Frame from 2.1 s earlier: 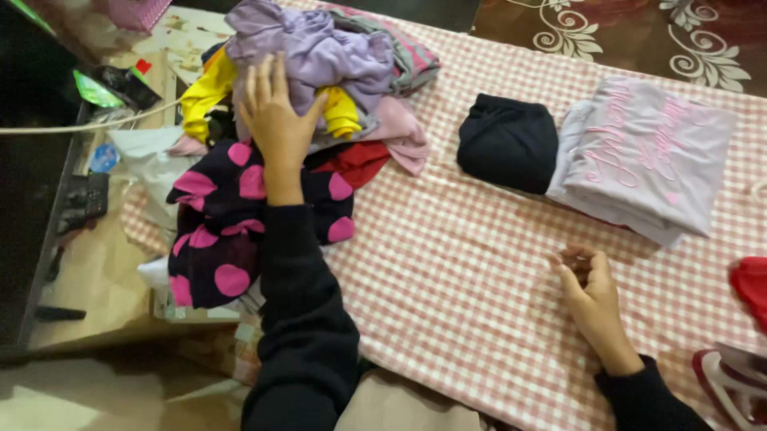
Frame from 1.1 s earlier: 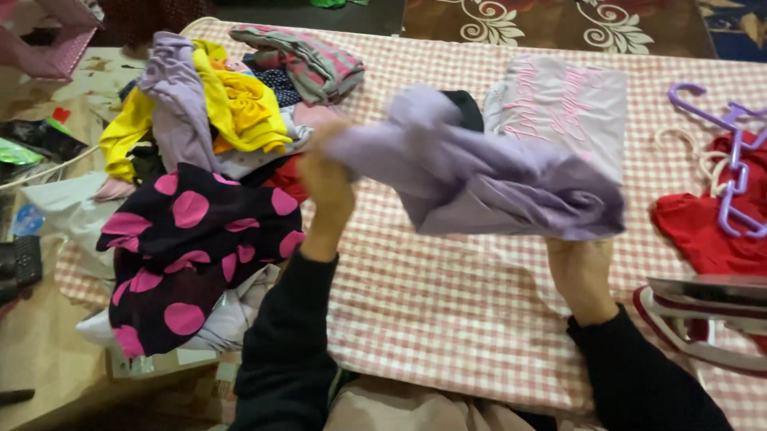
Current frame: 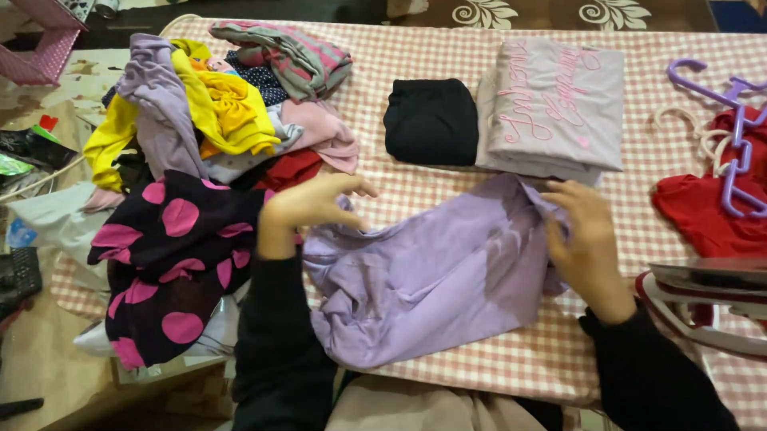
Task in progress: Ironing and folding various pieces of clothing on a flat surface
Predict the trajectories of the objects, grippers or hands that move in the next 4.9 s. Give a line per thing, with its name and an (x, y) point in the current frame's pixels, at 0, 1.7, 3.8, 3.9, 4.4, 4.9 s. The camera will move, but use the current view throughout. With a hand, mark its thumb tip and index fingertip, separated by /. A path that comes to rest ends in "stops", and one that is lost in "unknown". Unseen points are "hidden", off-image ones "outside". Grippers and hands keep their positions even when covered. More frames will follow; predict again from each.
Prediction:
lavender t-shirt: (437, 273) (487, 334) (445, 271) (430, 281) stops
red and white iron: (714, 299) hidden (740, 295) (739, 286) (709, 253) (428, 247)
left hand: (365, 226)/(373, 195) (268, 243)/(306, 215) (285, 316)/(310, 267) (274, 321)/(302, 279) (335, 191)/(330, 166) (328, 187)/(329, 165)

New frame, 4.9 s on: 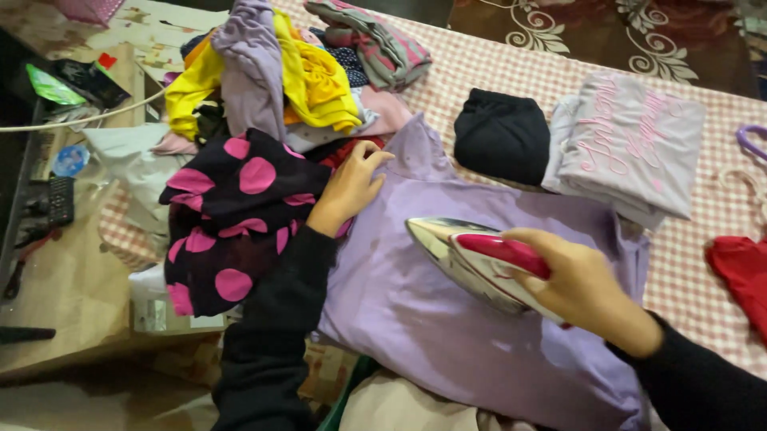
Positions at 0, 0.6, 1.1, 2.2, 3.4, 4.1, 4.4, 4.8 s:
lavender t-shirt: (473, 311) (473, 311) (470, 314) (468, 303) (462, 325) (467, 307) stops
red and white iron: (491, 263) (483, 240) (472, 285) (489, 244) (459, 285) (459, 247) (499, 257) (469, 245)
left hand: (384, 178)/(391, 157) (392, 178)/(377, 149) (382, 168)/(387, 171) (386, 162)/(386, 165) (387, 166)/(391, 164) (385, 155)/(379, 152) stops
right hand: (512, 271)/(511, 233) (493, 237)/(500, 214) (471, 286)/(483, 266) (485, 239)/(503, 223) (462, 288)/(475, 267) (455, 239)/(472, 221) (502, 250)/(522, 235) (462, 238)/(483, 220)

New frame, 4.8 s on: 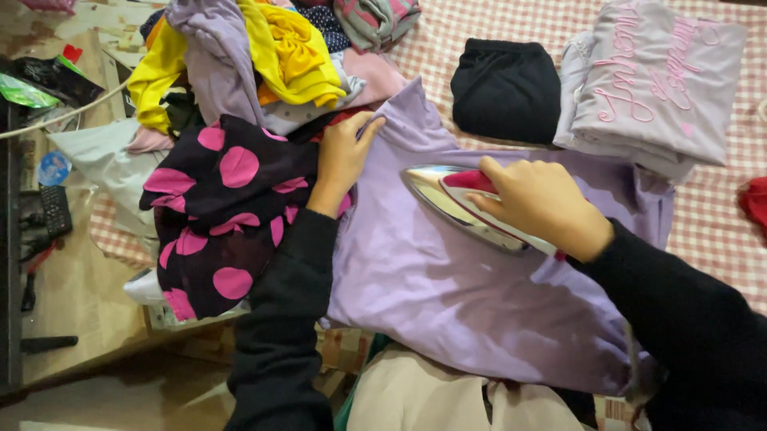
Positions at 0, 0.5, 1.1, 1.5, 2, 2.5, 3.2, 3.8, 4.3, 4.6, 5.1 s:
lavender t-shirt: (479, 269) (476, 293) (476, 277) (486, 284) (495, 263) (501, 257) stops
red and white iron: (479, 206) (460, 260) (473, 213) (478, 265) (514, 222) (581, 260) (672, 249) (645, 234) (597, 278) (593, 253) (566, 289)
left hand: (384, 120)/(376, 116) (381, 123)/(374, 119) (378, 120)/(374, 114) (379, 120)/(372, 115) (374, 112)/(367, 105) (381, 133)/(362, 113) (367, 185)/(385, 151) (363, 198)/(385, 139) (360, 198)/(372, 134) (359, 193)/(370, 132) (360, 192)/(378, 134)
right hand: (471, 199)/(493, 177) (460, 275)/(471, 246) (466, 203)/(501, 189) (472, 263)/(500, 249) (505, 205)/(532, 206) (584, 275)/(624, 256) (684, 241)/(712, 231) (656, 225)/(694, 217) (601, 295)/(627, 268) (596, 258)/(628, 245) (574, 314)/(589, 283)

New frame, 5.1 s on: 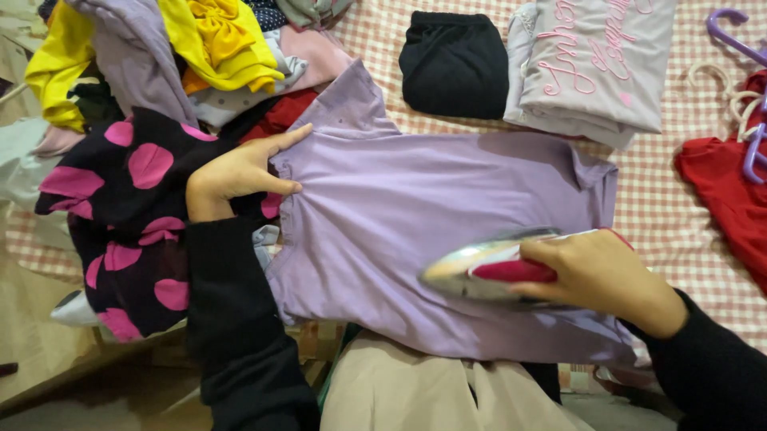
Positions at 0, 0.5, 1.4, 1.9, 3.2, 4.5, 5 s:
red and white iron: (503, 269) (453, 243) (446, 235) (468, 234) (562, 235) outside outside
left hand: (296, 190)/(310, 126) (314, 168)/(322, 125) (312, 189)/(326, 131) (307, 191)/(327, 136) (306, 186)/(318, 126) (308, 189)/(320, 131) (309, 189)/(321, 132)
right hand: (511, 293)/(524, 261) (464, 250)/(489, 225) (457, 240)/(485, 218) (469, 242)/(497, 223) (539, 226)/(566, 216) outside outside

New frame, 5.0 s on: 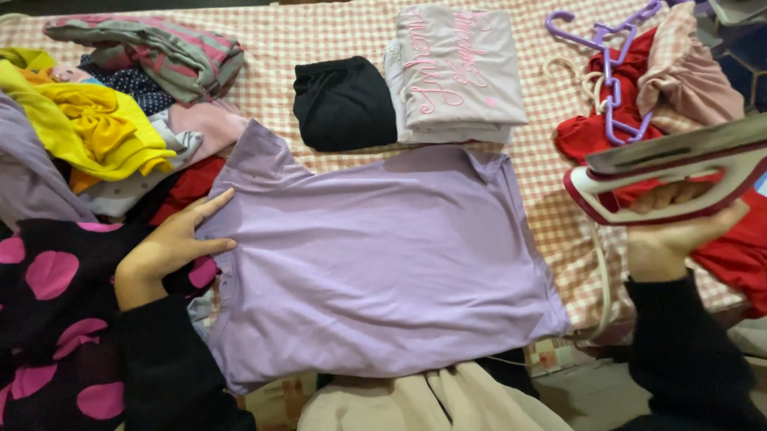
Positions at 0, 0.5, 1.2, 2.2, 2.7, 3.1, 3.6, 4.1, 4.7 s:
lavender t-shirt: (378, 263) (378, 263) (378, 263) (364, 273) (376, 271) (382, 257) (355, 197) (363, 195) (362, 186)
red and white iron: (671, 177) (627, 158) (643, 186) (616, 196) stops
left hand: (233, 249)/(233, 191) (233, 248)/(233, 191) (232, 247)/(232, 190) (214, 205)/(222, 186) (216, 210)/(219, 188) (177, 185)/(179, 172) (232, 159)/(186, 106) (240, 306)/(180, 282) (202, 295)/(194, 275)
right hand: (745, 202)/(697, 169) (635, 199)/(616, 188) (649, 214)/(646, 220) (517, 232)/(519, 226) (462, 169)/(468, 161) (535, 130)/(524, 134) (465, 137)/(473, 89) (492, 288)/(477, 268) (523, 250)/(512, 228)

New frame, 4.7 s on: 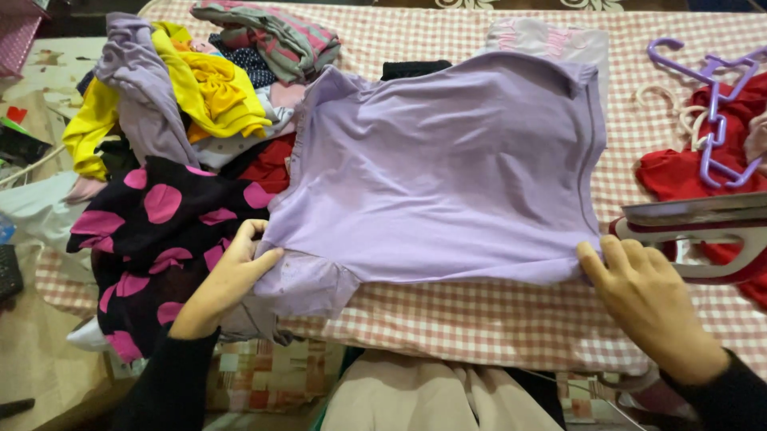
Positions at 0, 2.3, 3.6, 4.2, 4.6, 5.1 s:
lavender t-shirt: (441, 180) (454, 203) stops
red and white iron: (701, 235) (631, 192) (480, 233) (488, 275) (529, 211) (513, 267)
left hand: (282, 250)/(278, 232) (374, 211)/(370, 167) (358, 251)/(356, 171) (352, 253)/(357, 171) stops
right hand: (599, 272)/(590, 247) (657, 221)/(674, 201) (506, 227)/(521, 211) (522, 278)/(525, 256) (555, 206)/(576, 192) (544, 270)/(559, 250)

